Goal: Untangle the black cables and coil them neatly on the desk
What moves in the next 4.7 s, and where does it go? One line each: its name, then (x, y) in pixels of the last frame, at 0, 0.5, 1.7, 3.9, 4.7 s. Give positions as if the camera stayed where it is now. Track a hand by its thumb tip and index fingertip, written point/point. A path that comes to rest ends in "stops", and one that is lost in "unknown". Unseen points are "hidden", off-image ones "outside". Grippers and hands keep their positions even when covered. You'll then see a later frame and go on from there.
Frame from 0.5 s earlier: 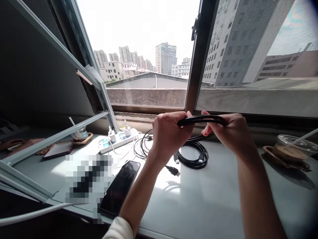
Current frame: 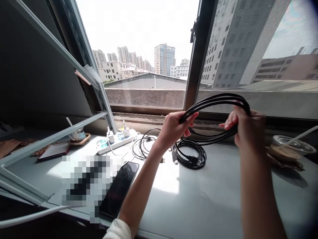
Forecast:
thick black HDMI cable: (215, 119) (192, 114) (201, 134) (202, 120) (201, 124)
left hand: (201, 117)/(192, 129) (183, 99)/(168, 125) (194, 107)/(177, 125) (188, 114)/(189, 123) (181, 105)/(184, 123)
right hand: (228, 102)/(234, 122) (195, 122)/(195, 128) (204, 113)/(201, 102) unknown

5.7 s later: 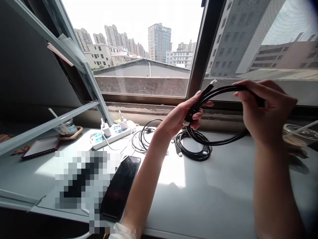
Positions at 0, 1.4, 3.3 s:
thick black HDMI cable: (223, 114) (206, 135) (195, 147)
left hand: (203, 93)/(214, 106) (205, 103)/(186, 117) (240, 175)/(233, 172)
right hand: (241, 90)/(233, 83) (209, 104)/(203, 114) unknown

